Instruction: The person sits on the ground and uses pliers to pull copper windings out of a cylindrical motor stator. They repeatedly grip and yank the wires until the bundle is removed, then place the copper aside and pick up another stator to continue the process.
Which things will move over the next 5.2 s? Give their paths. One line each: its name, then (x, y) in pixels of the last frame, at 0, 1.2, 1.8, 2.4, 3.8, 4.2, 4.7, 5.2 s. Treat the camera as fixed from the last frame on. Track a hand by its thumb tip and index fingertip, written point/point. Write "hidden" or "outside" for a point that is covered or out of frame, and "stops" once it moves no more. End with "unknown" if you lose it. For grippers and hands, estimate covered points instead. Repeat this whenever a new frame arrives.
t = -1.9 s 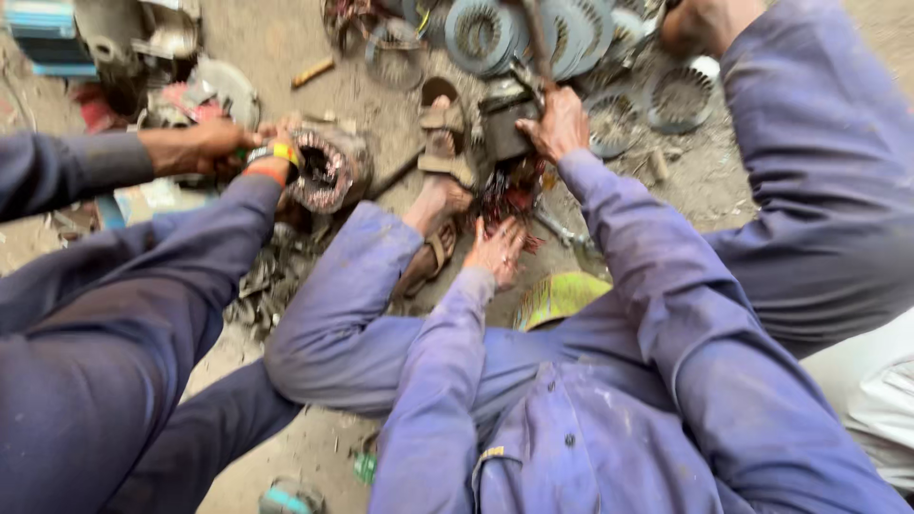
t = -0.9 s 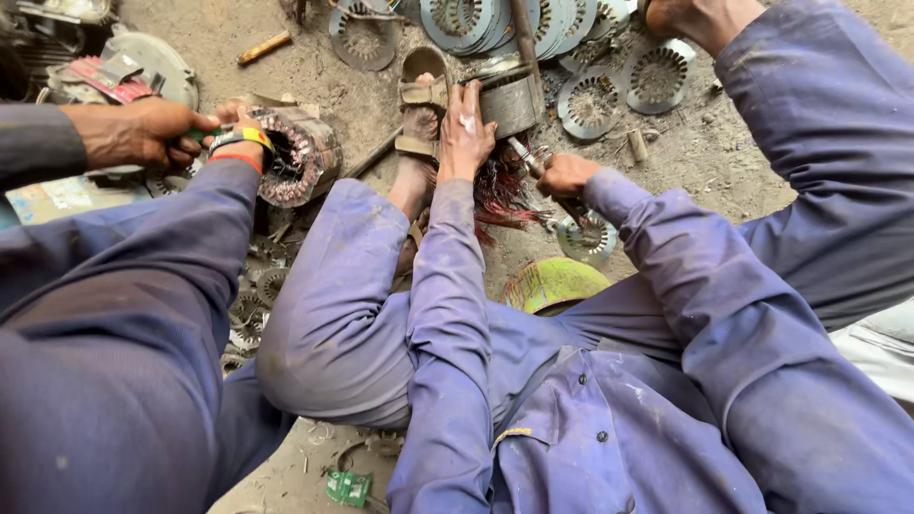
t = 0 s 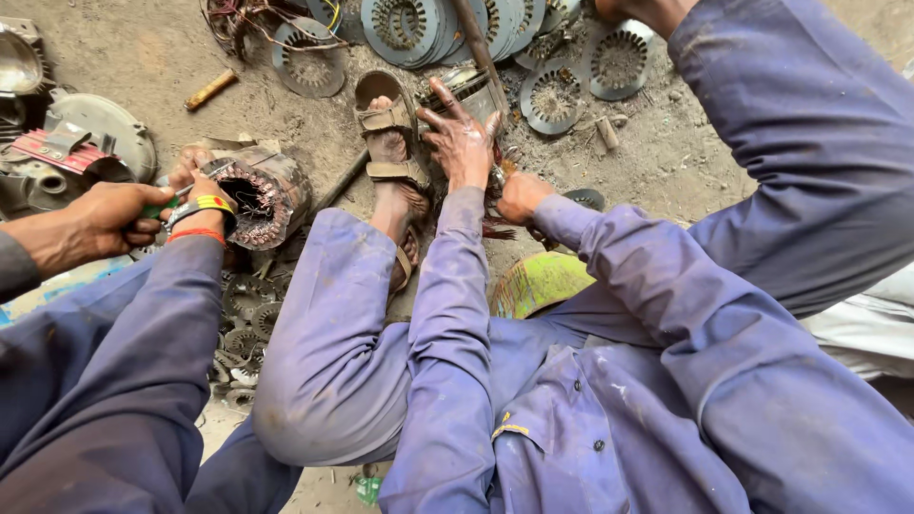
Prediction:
metal pliers with brown handles: (506, 171) (503, 232) (508, 177) (500, 168) hidden (507, 179) (527, 184) (549, 189)
grey cylindrical motor stator: (478, 100) (458, 107) (469, 123) (473, 115) (479, 127) (477, 126) (473, 130) (482, 146)
left hand: (502, 108)/(425, 71) (498, 106)/(393, 92) (456, 143)/(415, 134) (483, 121)/(426, 123) (507, 120)/(416, 128) (506, 121)/(416, 131) (506, 120)/(414, 129) (465, 150)/(435, 154)
right hand: (496, 199)/(512, 198) (511, 225)/(521, 209) (521, 199)/(528, 203) (499, 194)/(516, 193) (516, 207)/(520, 195) (520, 205)/(528, 200) (514, 204)/(521, 199) (558, 215)/(565, 209)

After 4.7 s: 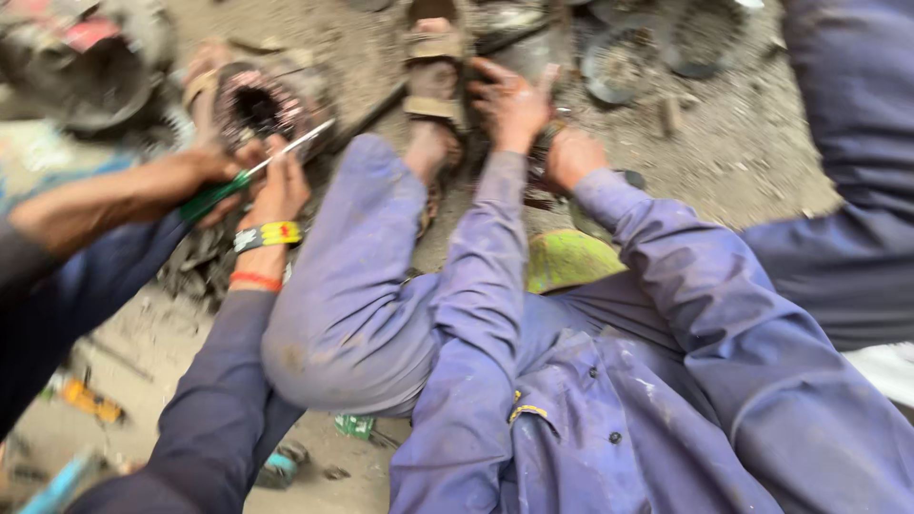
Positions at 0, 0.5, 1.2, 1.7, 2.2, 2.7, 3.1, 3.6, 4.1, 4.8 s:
metal pliers with brown handles: (567, 132) (588, 142) (561, 146) (551, 136) (550, 139) (564, 141) (561, 135) hidden hidden (550, 143)
grey cylindrical motor stator: (526, 54) (528, 70) stops
bundle of reddish copper windings: (540, 171) (540, 171) (501, 193) (492, 204) (494, 233) (486, 466) stops
left hand: (562, 52)/(459, 44) (509, 79)/(475, 78) (549, 144)/(543, 124) (551, 145)/(546, 128) (554, 145)/(553, 130) (548, 98)/(533, 102) (288, 389)/(251, 371) (516, 169)/(492, 147) (551, 83)/(539, 66) (513, 111)/(524, 117)
right hand: (547, 153)/(556, 149) (592, 173)/(600, 168) (566, 170)/(577, 172) (567, 165)/(578, 163) (568, 174)/(550, 124) (555, 160)/(549, 119) (559, 162)/(553, 123) (556, 154)/(555, 127) (536, 153)/(545, 121) (538, 160)/(549, 150)

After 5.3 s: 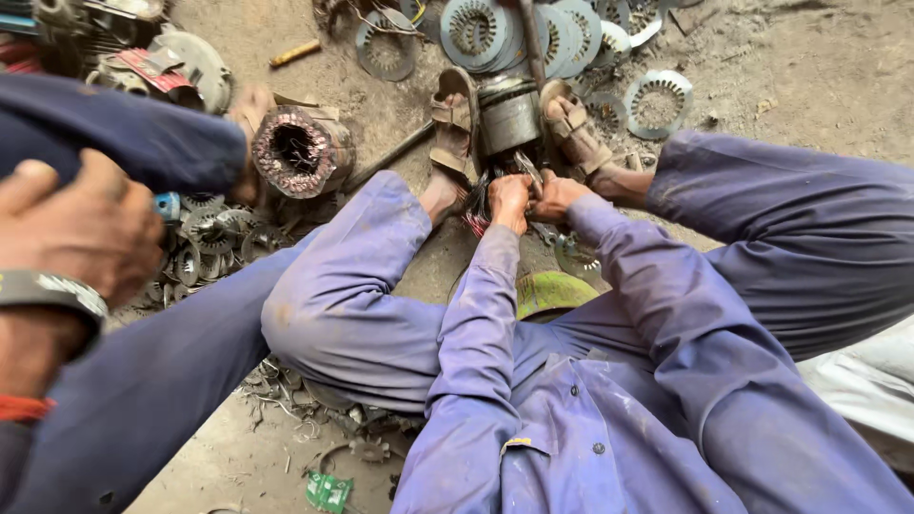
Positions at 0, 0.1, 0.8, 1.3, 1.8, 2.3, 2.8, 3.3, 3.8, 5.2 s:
metal pliers with brown handles: (531, 174) (531, 170) (528, 173) (527, 175) (526, 182) (528, 202) (595, 130) (600, 113) (594, 105) (647, 67)
grey cylindrical motor stator: (508, 117) (508, 117) (508, 117) (508, 117) (508, 117) (508, 117) (508, 117) (508, 117) (508, 117) (479, 116)
bundle of reddish copper windings: (480, 207) (483, 198) (482, 199) (487, 201) (488, 202) (499, 190) (495, 190) (511, 211) (517, 215) (527, 169)
left hand: (526, 176)/(533, 176) (541, 173)/(540, 175) (539, 169)/(541, 174) (551, 160)/(558, 161) (548, 177)/(553, 182) (554, 193)/(549, 194) (529, 182)/(523, 145) (517, 234)/(522, 212) (539, 232)/(541, 180) (434, 179)/(435, 183)
right hand: (518, 206)/(546, 175) (527, 197)/(550, 169) (516, 222)/(553, 192) (530, 213)/(538, 202) (538, 217)/(553, 219) (555, 246)/(559, 242) (596, 188)/(594, 168) (599, 176)/(600, 157) (594, 166)/(592, 146) (635, 129)/(629, 110)

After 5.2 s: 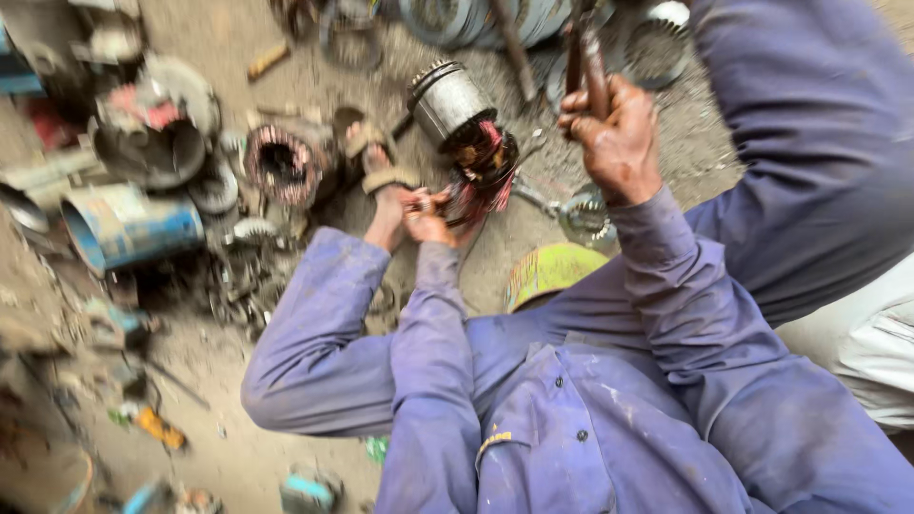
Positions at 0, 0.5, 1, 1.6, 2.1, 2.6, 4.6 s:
metal pliers with brown handles: (586, 54) (521, 112) (515, 123) (513, 147) (434, 95) (435, 108) hidden
grey cylindrical motor stator: (451, 104) (442, 126) (442, 126) (442, 126) (438, 131) (439, 142) (441, 143)
bundle of reddish copper windings: (483, 174) (475, 192) (464, 191) (476, 178) (469, 189) (481, 197) (491, 181)
left hand: (415, 178)/(418, 181) (440, 204)/(398, 215) (428, 198)/(400, 193) (483, 166)/(471, 158) (471, 162)/(457, 169) (467, 207)/(480, 192) (481, 177)/(482, 171)
right hand: (582, 124)/(574, 103) (542, 163)/(544, 148) (534, 178)/(520, 140) (534, 194)/(533, 177) (441, 140)/(462, 118) (445, 142)/(458, 125) unknown

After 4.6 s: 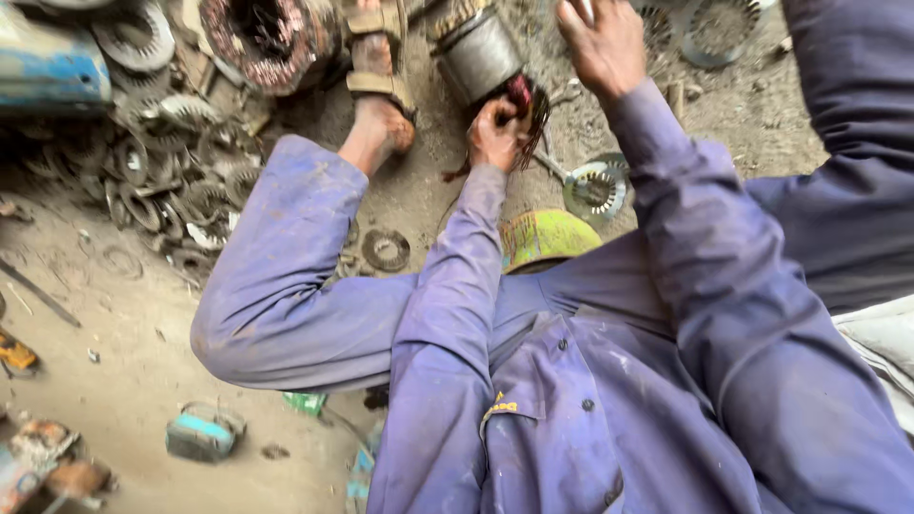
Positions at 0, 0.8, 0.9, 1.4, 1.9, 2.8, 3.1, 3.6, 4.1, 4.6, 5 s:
metal pliers with brown handles: hidden (518, 136) (516, 133) (516, 140) (511, 138) (542, 188) (619, 130) (674, 90) (650, 87) (560, 132) (600, 94)
grey cylindrical motor stator: (478, 56) (478, 56) (478, 56) (478, 56) (487, 38) (489, 48) stops
bundle of reddish copper windings: (523, 117) (510, 110) (510, 110) (510, 110) (510, 110) (523, 113) (525, 108) (516, 125) (504, 130) stops
left hand: (514, 109)/(516, 102) (516, 142)/(507, 144) (516, 142)/(507, 142) (491, 138)/(486, 140) (452, 77)/outside (512, 87)/(498, 94) (503, 87)/(499, 92) (488, 140)/(489, 140) (495, 189)/(489, 174) (465, 134)/(492, 116) (491, 214)/(506, 194)

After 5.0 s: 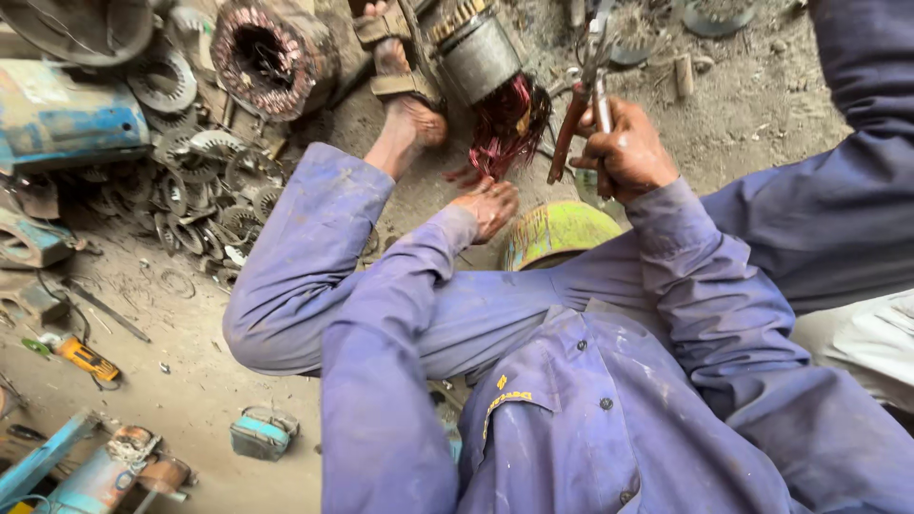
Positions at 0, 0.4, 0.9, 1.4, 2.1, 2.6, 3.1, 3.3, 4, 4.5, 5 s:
metal pliers with brown handles: (588, 86) (568, 90) (517, 150) (515, 141) (515, 136) (518, 136) (513, 137) (516, 142) (517, 120) (514, 130) (514, 132)
bundle of reddish copper windings: (504, 131) (504, 131) (513, 116) (511, 108) (504, 105) (504, 105) (504, 105) (504, 105) (504, 105) (523, 100) (525, 85)
right hand: (592, 149)/(584, 113) (574, 148)/(562, 118) (526, 157)/(515, 149) (517, 148)/(511, 143) (509, 148)/(502, 129) (520, 170)/(507, 135) (509, 142)/(504, 127) (512, 168)/(504, 141) (529, 143)/(527, 141) (522, 144)/(512, 133) (517, 119)/(503, 127)

